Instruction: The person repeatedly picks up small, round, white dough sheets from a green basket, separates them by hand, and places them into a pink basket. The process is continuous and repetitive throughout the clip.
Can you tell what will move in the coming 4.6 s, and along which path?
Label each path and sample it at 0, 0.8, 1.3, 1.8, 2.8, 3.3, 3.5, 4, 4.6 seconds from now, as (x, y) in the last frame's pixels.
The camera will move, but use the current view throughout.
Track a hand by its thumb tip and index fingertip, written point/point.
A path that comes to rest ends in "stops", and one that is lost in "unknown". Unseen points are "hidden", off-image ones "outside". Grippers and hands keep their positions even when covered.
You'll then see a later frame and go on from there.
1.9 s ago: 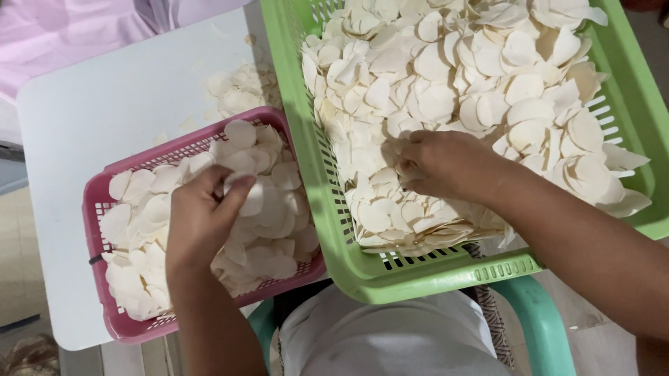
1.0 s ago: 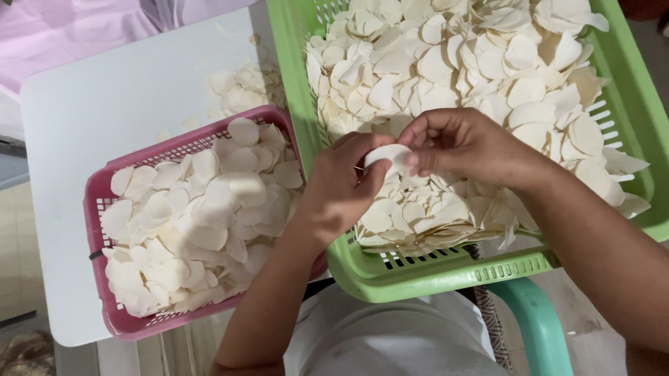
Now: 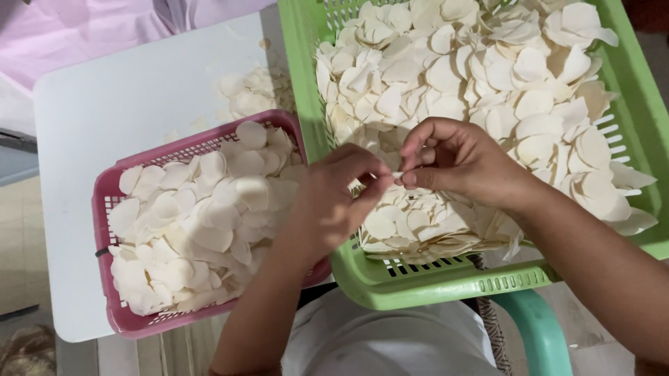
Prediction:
round white dough sheet: hidden hidden hidden (411, 158) (396, 140) (269, 164) hidden hidden hidden
left hand: (384, 181)/(389, 177) (318, 91)/(324, 79) (407, 169)/(408, 153) (402, 166)/(405, 145) (387, 150)/(376, 128) (275, 177)/(257, 153) (295, 182)/(277, 155) (384, 162)/(379, 169) (297, 105)/(302, 87)
right hand: (407, 182)/(404, 154) (418, 187)/(421, 177) (421, 182)/(437, 180) (434, 151)/(426, 153) (419, 150)/(423, 139) (422, 144)/(410, 137) (409, 166)/(386, 144) (402, 175)/(380, 131) (419, 180)/(406, 170)

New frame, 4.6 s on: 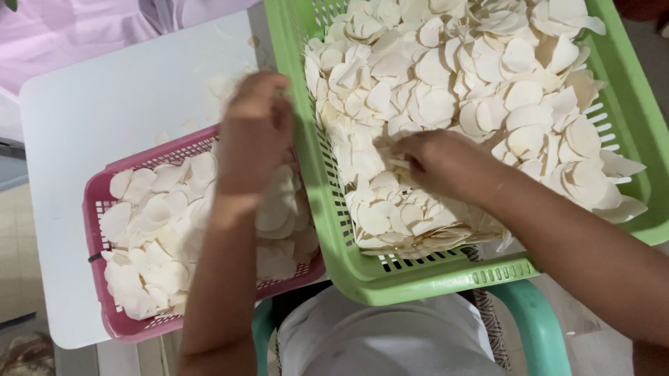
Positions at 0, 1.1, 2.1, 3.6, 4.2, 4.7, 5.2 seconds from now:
clump of ragged white dough sheets: hidden hidden (405, 155) (408, 142) (411, 123) (394, 149) (395, 147)
left hand: (284, 103)/(289, 84) (279, 181)/(270, 149) (395, 157)/(396, 137) (382, 153)/(385, 134) (370, 145)/(368, 121) (370, 157)/(377, 133) (349, 133)/(363, 123)
right hand: (411, 175)/(398, 165) (415, 188)/(422, 178) (426, 137)/(426, 136) (422, 141)/(418, 113) (446, 110)/(447, 78) (410, 174)/(417, 150) (421, 166)/(424, 157)

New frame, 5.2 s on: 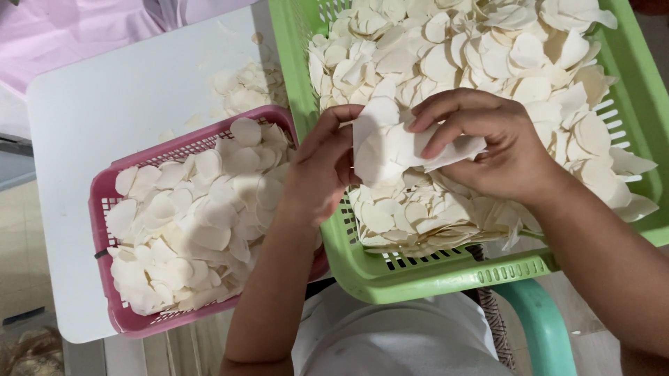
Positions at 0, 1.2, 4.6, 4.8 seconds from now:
left hand: (351, 131)/(365, 120) (378, 144)/(379, 120) (428, 122)/(431, 127) (416, 143)/(421, 128)
right hand: (424, 163)/(426, 154) (420, 133)/(409, 121) (595, 198)/(544, 162) (507, 107)/(486, 96)

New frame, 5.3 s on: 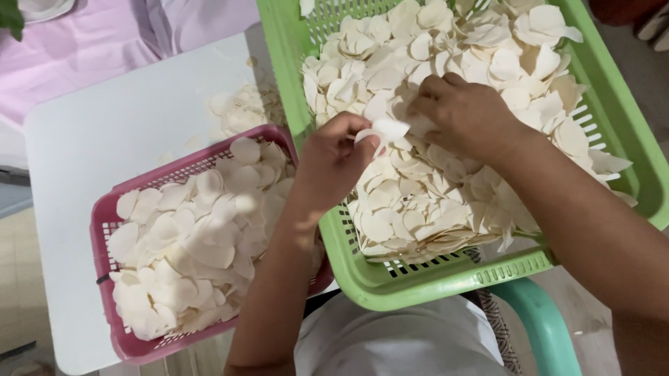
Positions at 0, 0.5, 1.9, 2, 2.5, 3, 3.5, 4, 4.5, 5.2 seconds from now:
small bunch of white dough sheets: (383, 133) (368, 138) (370, 139) (367, 141) (355, 139) (356, 142) (260, 206) hidden hidden hidden
overlapping round white dough sheets: hidden hidden (426, 127) (424, 127) (395, 142) (385, 145) (280, 204) hidden hidden hidden
small white dough scrap: hidden hidden hidden hidden hidden (410, 115) (389, 125) (352, 157) hidden hidden
left hand: (375, 138)/(374, 146) (371, 145)/(367, 119) (364, 144)/(359, 136) (360, 145)/(359, 133) (375, 149)/(364, 132) (375, 152)/(359, 133) (267, 207)/(263, 191) (340, 166)/(343, 155) (271, 101)/(264, 74) (345, 142)/(348, 118)
right hand: (427, 139)/(414, 110) (402, 138)/(411, 110) (427, 117)/(421, 87) (425, 118)/(422, 88) (412, 152)/(395, 118) (407, 139)/(395, 100) (403, 132)/(390, 107) (371, 171)/(362, 156) (370, 172)/(365, 171) (365, 179)/(358, 165)

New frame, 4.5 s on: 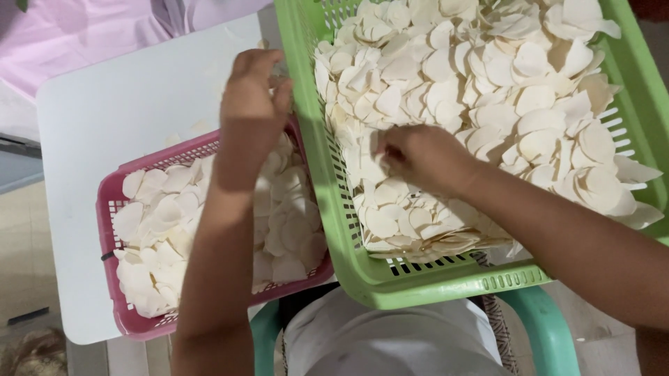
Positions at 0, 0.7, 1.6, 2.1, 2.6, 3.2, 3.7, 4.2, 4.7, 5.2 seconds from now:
stack of white dough sheets: hidden hidden (393, 121) (387, 118) (387, 124) (382, 122) (393, 139) (399, 136) (398, 134) (405, 135)
left hand: (286, 82)/(280, 53) (363, 129)/(367, 105) (385, 137)/(387, 116) (351, 131)/(355, 103) (364, 129)/(359, 110) (358, 128)/(353, 108) (390, 140)/(382, 126) (413, 178)/(392, 109) (387, 149)/(375, 110) (378, 144)/(375, 111)
right hand: (385, 162)/(380, 161) (380, 170)/(373, 155) (415, 97)/(382, 97) (422, 102)/(391, 93) (410, 110)/(390, 109) (418, 130)/(387, 105) (411, 102)/(375, 111) (415, 136)/(387, 101) (410, 144)/(388, 96) (410, 148)/(389, 105)

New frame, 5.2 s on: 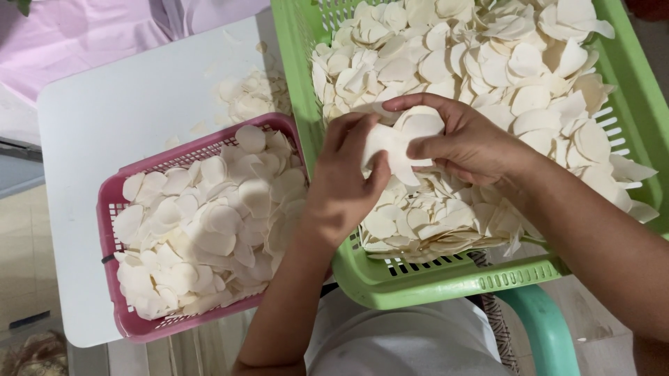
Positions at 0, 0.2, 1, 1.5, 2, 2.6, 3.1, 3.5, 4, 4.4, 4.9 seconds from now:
stack of white dough sheets: (403, 141) (403, 141) (289, 161) (230, 182) (234, 189) (222, 197) (232, 191) (232, 187) (209, 187) (152, 189) (121, 195)
left hand: (376, 150)/(373, 117) (379, 148)/(370, 114) (270, 168)/(247, 141) (222, 180)/(205, 165) (223, 188)/(205, 173) (223, 205)/(182, 186) (238, 202)/(210, 180) (244, 197)/(218, 175) (153, 205)/(182, 182) (147, 207)/(140, 189) (147, 190)/(129, 202)
right hand: (408, 153)/(387, 111) (410, 147)/(389, 109) (319, 183)/(300, 126) (242, 186)/(235, 156) (236, 191)/(228, 167) (243, 200)/(225, 172) (255, 197)/(233, 168) (251, 198)/(230, 169) (256, 187)/(230, 156) (241, 206)/(221, 179) (357, 108)/(345, 103)

